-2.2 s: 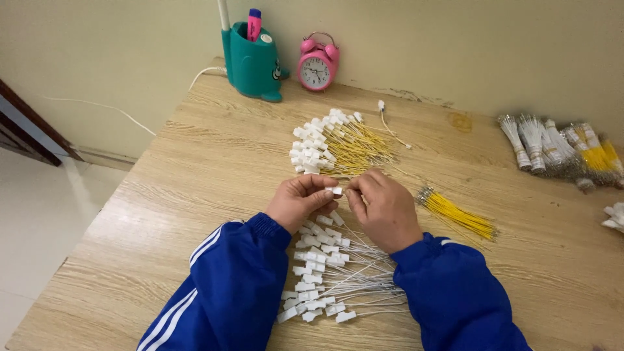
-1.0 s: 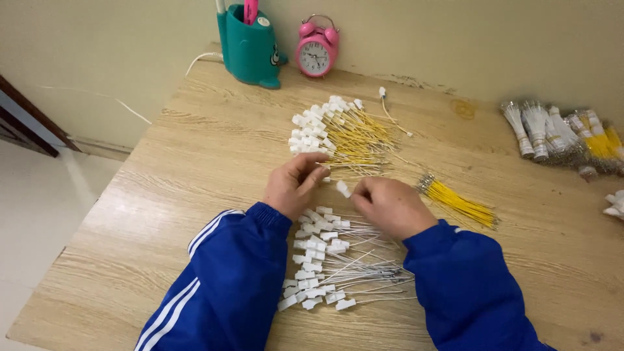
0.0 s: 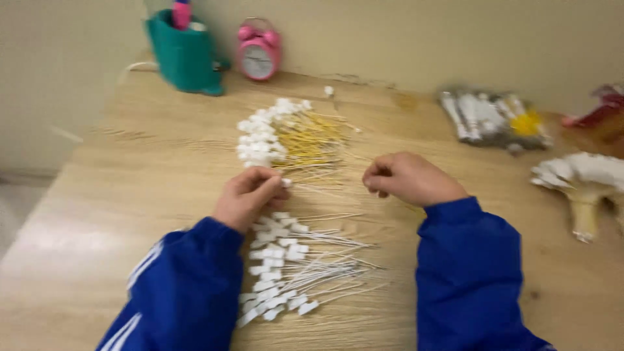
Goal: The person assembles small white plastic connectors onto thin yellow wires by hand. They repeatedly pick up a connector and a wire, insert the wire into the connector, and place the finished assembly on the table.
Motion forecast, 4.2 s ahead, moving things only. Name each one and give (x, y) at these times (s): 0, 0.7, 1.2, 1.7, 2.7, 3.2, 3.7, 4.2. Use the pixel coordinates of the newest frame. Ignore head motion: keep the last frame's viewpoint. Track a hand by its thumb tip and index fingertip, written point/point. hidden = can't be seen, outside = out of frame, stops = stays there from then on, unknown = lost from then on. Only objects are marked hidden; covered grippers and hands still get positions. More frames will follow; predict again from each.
thin yellow wire: hidden hidden (400, 198) (328, 183) (314, 188) (309, 189) stops
right hand: (362, 184)/(369, 189) (383, 189)/(388, 195) (379, 184)/(379, 184) (318, 185)/(314, 181) (306, 185)/(310, 187) (299, 187)/(303, 191) (296, 186)/(298, 189) (297, 189)/(297, 188)

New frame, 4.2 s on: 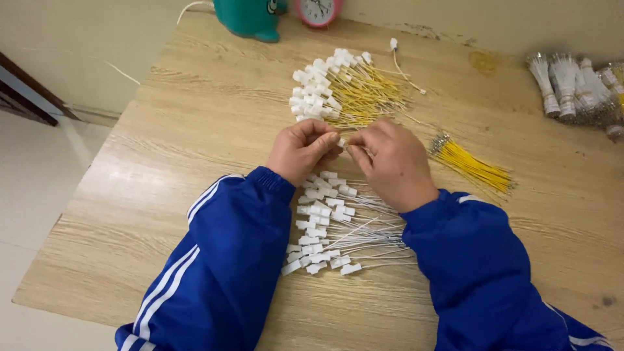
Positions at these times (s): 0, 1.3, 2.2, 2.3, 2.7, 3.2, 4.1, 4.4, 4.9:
white plastic connector with white lead: (341, 142) hidden hidden hidden hidden (342, 125) stops
white plastic connector with white lead: hidden (332, 212) (340, 141) (341, 140) (336, 131) (331, 128) (333, 130) (337, 134) (340, 135)
thin yellow wire: (364, 148) (347, 155) (352, 152) (352, 152) (355, 150) (375, 132) (377, 132) (377, 132) hidden
thin yellow wire: hidden hidden hidden hidden hidden hidden hidden (463, 159) (382, 135)
left hand: (337, 134)/(337, 133) (327, 129)/(331, 124) (332, 138)/(337, 131) (335, 138)/(340, 130) (329, 131)/(333, 125) (323, 127)/(328, 122) (329, 129)/(333, 125) (332, 134)/(337, 126) (334, 135)/(340, 127)
right hand: (352, 147)/(352, 146) (334, 212)/(340, 209) (417, 141)/(420, 135) (447, 137)/(453, 132) (379, 183)/(365, 176) (416, 153)/(402, 147) (444, 157)/(446, 157) (456, 132)/(452, 129) (369, 135)/(372, 135)

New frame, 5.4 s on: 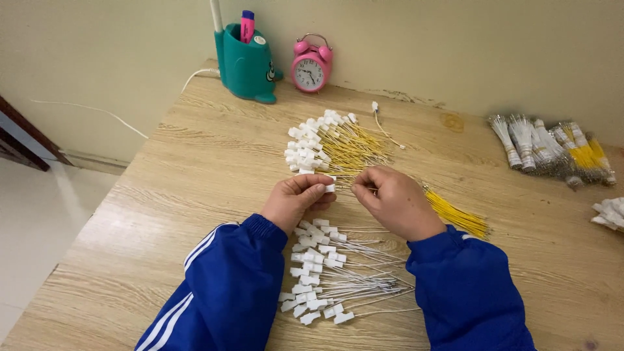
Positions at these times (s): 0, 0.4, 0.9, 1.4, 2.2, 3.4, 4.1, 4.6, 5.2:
white plastic connector with white lead: (330, 188) (330, 188) (329, 188) (330, 189) (330, 188) (323, 181) (312, 190) stops
thin yellow wire: (366, 189) (349, 188) (349, 189) (350, 189) (344, 188) hidden hidden hidden hidden
left hand: (324, 187)/(331, 180) (325, 187)/(331, 180) (325, 188)/(331, 181) (326, 189)/(331, 181) (327, 188)/(331, 181) (316, 180)/(319, 174) (308, 198)/(311, 188) (320, 214)/(320, 204) (318, 216)/(324, 211)
right hand: (354, 189)/(357, 191) (357, 189)/(359, 193) (356, 187)/(359, 192) (355, 185)/(360, 192) (349, 183)/(355, 192) (330, 182)/(337, 184) (353, 225)/(354, 222) (360, 230)/(360, 229) (348, 227)/(352, 227)

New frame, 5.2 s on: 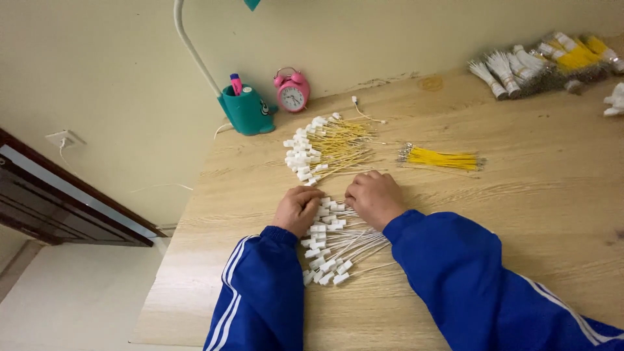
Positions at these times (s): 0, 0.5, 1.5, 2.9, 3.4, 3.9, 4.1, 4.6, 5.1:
white plastic connector with white lead: (326, 201) (327, 197) (318, 188) stops
left hand: (318, 198)/(324, 194) (317, 196)/(323, 189) (317, 192)/(319, 180) (308, 186)/(311, 179) (310, 187)/(312, 179) (313, 189)/(313, 180) stops
right hand: (345, 200)/(351, 199) (345, 191)/(355, 195) (418, 166)/(423, 165) (328, 176)/(335, 180) (328, 175)/(338, 184) (328, 175)/(341, 185) (331, 176)/(340, 185) (329, 177)/(340, 185) (327, 184)/(331, 183)

